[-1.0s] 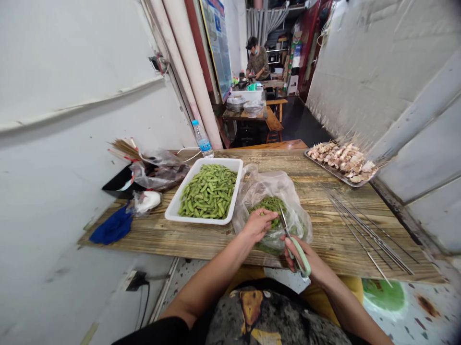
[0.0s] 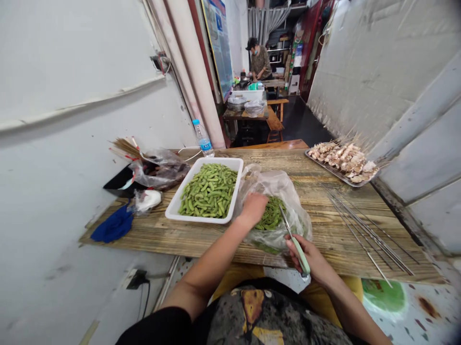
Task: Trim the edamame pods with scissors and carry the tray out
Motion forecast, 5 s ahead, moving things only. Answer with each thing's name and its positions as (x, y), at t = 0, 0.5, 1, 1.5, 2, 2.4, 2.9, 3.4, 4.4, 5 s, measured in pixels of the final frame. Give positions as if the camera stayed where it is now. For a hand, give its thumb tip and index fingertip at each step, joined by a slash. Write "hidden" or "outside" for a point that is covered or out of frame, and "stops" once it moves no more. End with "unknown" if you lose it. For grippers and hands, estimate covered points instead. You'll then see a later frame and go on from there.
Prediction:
right hand: (286, 242)/(285, 241) (283, 246)/(281, 238) (284, 244)/(281, 241) (284, 243)/(283, 244) (285, 241)/(280, 241) (282, 243)/(278, 238) (295, 240)/(290, 239) (296, 243)/(292, 242) (280, 242)/(279, 238) (281, 244)/(279, 244)

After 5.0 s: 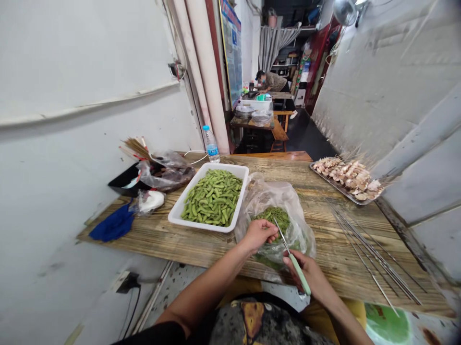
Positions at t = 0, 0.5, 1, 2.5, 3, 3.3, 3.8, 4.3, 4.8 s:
right hand: (283, 259)/(281, 258) (292, 259)/(288, 257) (288, 261)/(285, 261) (290, 259)/(286, 254) (287, 261)/(283, 250) (284, 262)/(282, 257) (292, 259)/(287, 256) (290, 260)/(286, 258) (285, 259)/(283, 258)

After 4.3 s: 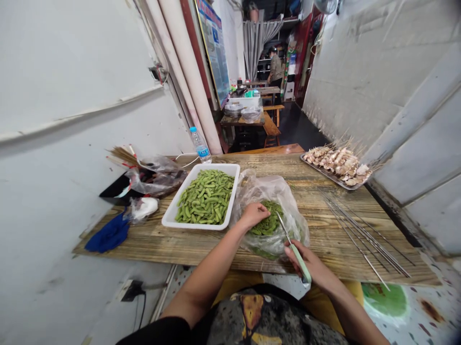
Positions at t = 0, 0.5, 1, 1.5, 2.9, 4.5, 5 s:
scissors with pale green handles: (293, 247) (288, 247) (291, 247) (289, 248) (286, 243) (291, 248) (301, 237)
clear plastic bag of edamame: (271, 216) (271, 216) (271, 216) (271, 216) (266, 215) (270, 217) (268, 206)
left hand: (270, 214)/(268, 214) (270, 225)/(269, 225) (271, 216)/(267, 218) (276, 220)/(270, 223) (243, 244)/(241, 243) (271, 253)/(268, 252) (272, 228)/(269, 231)
right hand: (285, 249)/(282, 247) (280, 249)/(279, 248) (284, 246)/(280, 246) (279, 246)/(281, 250) (281, 245)/(288, 251) (292, 255)/(289, 235) unknown

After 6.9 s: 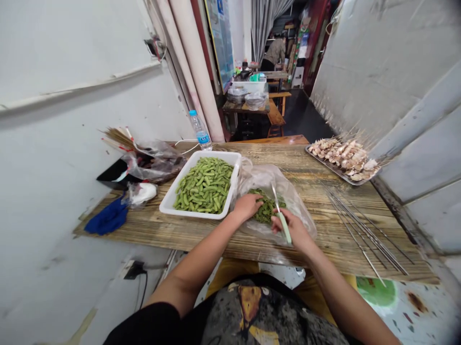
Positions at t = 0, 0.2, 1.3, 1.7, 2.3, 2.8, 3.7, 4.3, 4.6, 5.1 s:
scissors with pale green handles: (280, 215) (303, 205) (292, 229) (293, 229) (293, 231) (303, 225) (292, 243) (286, 244) stops
left hand: (263, 204)/(263, 199) (256, 214)/(259, 207) (252, 213)/(252, 210) (261, 206)/(259, 202) (265, 212)/(261, 209) (258, 212)/(259, 205) (267, 220)/(263, 222) (265, 227)/(262, 228) (264, 225)/(264, 228) (260, 217)/(258, 223)
right hand: (275, 215)/(274, 213) (293, 204)/(293, 200) (286, 230)/(287, 232) (287, 232)/(288, 233) (286, 233)/(287, 232) (290, 223)/(290, 222) (286, 249)/(281, 241) (279, 250)/(278, 250) (279, 256)/(278, 250) (278, 247)/(277, 245)

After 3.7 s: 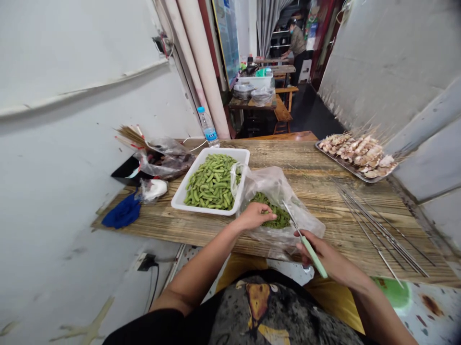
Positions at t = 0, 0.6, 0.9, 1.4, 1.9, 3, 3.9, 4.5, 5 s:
scissors with pale green handles: (303, 240) (297, 241) (296, 241) (296, 238) (294, 242) (289, 241) (307, 213) (319, 209) (322, 209)
green edamame pod: (274, 218) (273, 223) (273, 222) (267, 216) (269, 214) (267, 223) (201, 177) hidden hidden
left hand: (277, 216)/(272, 219) (274, 223)/(272, 224) (274, 222)/(273, 225) (270, 213)/(268, 219) (268, 210)/(261, 213) (264, 215)/(259, 219) (211, 173)/(208, 171) (279, 215)/(289, 211) (272, 190)/(273, 185)
right hand: (297, 246)/(292, 238) (290, 247)/(288, 247) (290, 253)/(288, 247) (289, 244)/(287, 242) (286, 245)/(285, 248) (281, 246)/(280, 249) (294, 208)/(300, 215) (306, 211)/(311, 207) (312, 206)/(315, 200)

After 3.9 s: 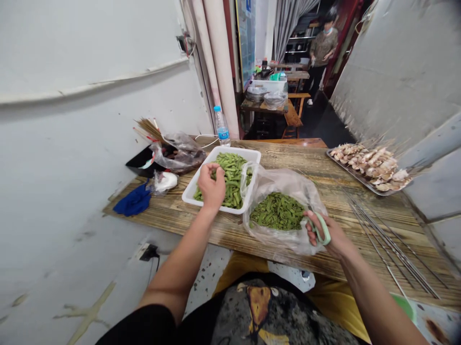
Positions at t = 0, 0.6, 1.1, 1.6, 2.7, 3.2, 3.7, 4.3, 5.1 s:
scissors with pale green handles: (317, 220) (329, 217) (332, 218) (331, 216) (337, 225) (315, 250) (324, 220) (339, 232) (310, 213)
left hand: (224, 171)/(222, 169) (286, 219)/(296, 216) (280, 194)/(281, 189) (293, 212)/(298, 204) (270, 205)/(273, 208) (272, 208)/(274, 209) (279, 213)/(281, 213) (283, 203)/(282, 205) (279, 200)/(282, 203)
right hand: (305, 214)/(309, 222) (317, 218)/(320, 215) (323, 214)/(325, 208) (322, 213)/(323, 206) (327, 227)/(326, 218) (307, 254)/(304, 256) (311, 213)/(315, 211) (328, 235)/(320, 216) (306, 215)/(312, 211)

